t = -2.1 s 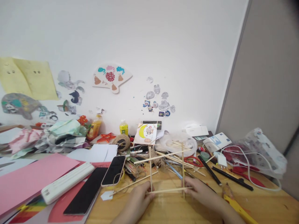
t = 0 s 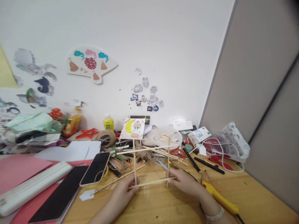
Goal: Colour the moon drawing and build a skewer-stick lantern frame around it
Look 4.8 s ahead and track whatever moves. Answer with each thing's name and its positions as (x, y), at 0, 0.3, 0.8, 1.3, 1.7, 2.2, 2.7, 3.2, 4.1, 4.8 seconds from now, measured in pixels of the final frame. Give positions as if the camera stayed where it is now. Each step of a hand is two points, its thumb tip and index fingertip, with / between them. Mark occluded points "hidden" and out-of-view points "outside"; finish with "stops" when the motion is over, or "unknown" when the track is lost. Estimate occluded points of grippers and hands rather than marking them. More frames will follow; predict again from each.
bare skewer-stick square frame: (152, 166) (152, 166) (152, 166) (151, 165) (151, 165) (152, 165) (150, 164) (144, 181) (148, 203) (147, 203)
left hand: (138, 188)/(138, 189) (139, 187)/(137, 190) (138, 188)/(137, 190) (139, 187)/(136, 190) (140, 188)/(139, 188) (138, 185)/(138, 189) (140, 186)/(137, 189) (122, 163)/(123, 164) (132, 169)/(136, 171) (132, 170)/(135, 172)
right hand: (168, 181)/(168, 182) (169, 181)/(169, 182) (169, 181)/(170, 183) (169, 182)/(170, 184) (169, 182)/(169, 183) (169, 182)/(170, 182) (169, 182)/(170, 183) (165, 203)/(166, 199) (167, 169)/(164, 168) (167, 170)/(165, 173)

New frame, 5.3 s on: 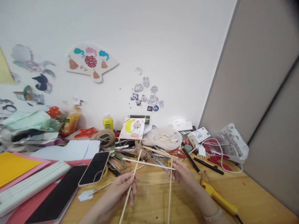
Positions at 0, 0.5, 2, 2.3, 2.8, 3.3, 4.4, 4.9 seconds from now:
bare skewer-stick square frame: (149, 196) (142, 179) (178, 143) (175, 146) (160, 156) (160, 158) (155, 165) (155, 165)
moon drawing panel with stick border: (133, 128) (133, 128) hidden (138, 120) (154, 152) (158, 157) (156, 164) (155, 165)
left hand: (137, 178)/(137, 182) (128, 170)/(132, 172) unknown
right hand: (172, 164)/(169, 164) (160, 180)/(156, 178) (192, 152)/(185, 152) (187, 153)/(180, 152) (176, 158)/(170, 157) (174, 159)/(170, 151) (170, 164)/(170, 151) (170, 165)/(169, 152)

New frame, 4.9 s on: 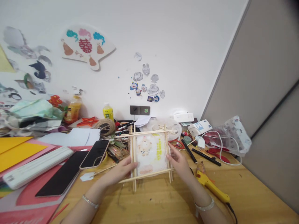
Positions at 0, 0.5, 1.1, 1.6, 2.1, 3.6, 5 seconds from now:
bare skewer-stick square frame: (151, 154) (151, 154) (151, 154) (152, 154) (153, 153) (165, 147) (165, 149)
moon drawing panel with stick border: (150, 154) (150, 154) (150, 154) (150, 154) (149, 153) (135, 142) (144, 149)
left hand: (140, 163)/(144, 160) (140, 163)/(143, 160) (140, 163)/(143, 161) (141, 164)/(144, 161) (139, 159)/(143, 160) (143, 168)/(141, 147) (151, 177)/(153, 157)
right hand: (166, 154)/(166, 142) (167, 155)/(166, 143) (166, 154)/(166, 143) (167, 155)/(167, 143) (168, 154)/(167, 143) (180, 152)/(181, 143) (180, 153)/(181, 143)

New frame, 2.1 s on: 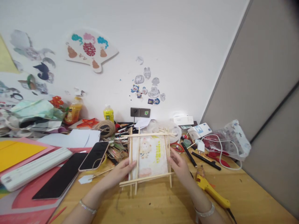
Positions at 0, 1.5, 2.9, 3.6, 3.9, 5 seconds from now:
bare skewer-stick square frame: (153, 156) (165, 149) (165, 152) (165, 158) (165, 158) (176, 156)
moon drawing panel with stick border: (149, 156) (136, 145) (144, 152) (147, 151) (147, 152) (143, 148)
left hand: (139, 162)/(143, 163) (143, 171)/(142, 149) (151, 180)/(153, 160) (149, 181)/(150, 156) (138, 190)/(147, 161) (143, 177)/(148, 161)
right hand: (168, 157)/(167, 145) (180, 155)/(182, 146) (181, 156)/(182, 147) (182, 160)/(183, 153) (180, 159)/(181, 155) (190, 155)/(190, 148)

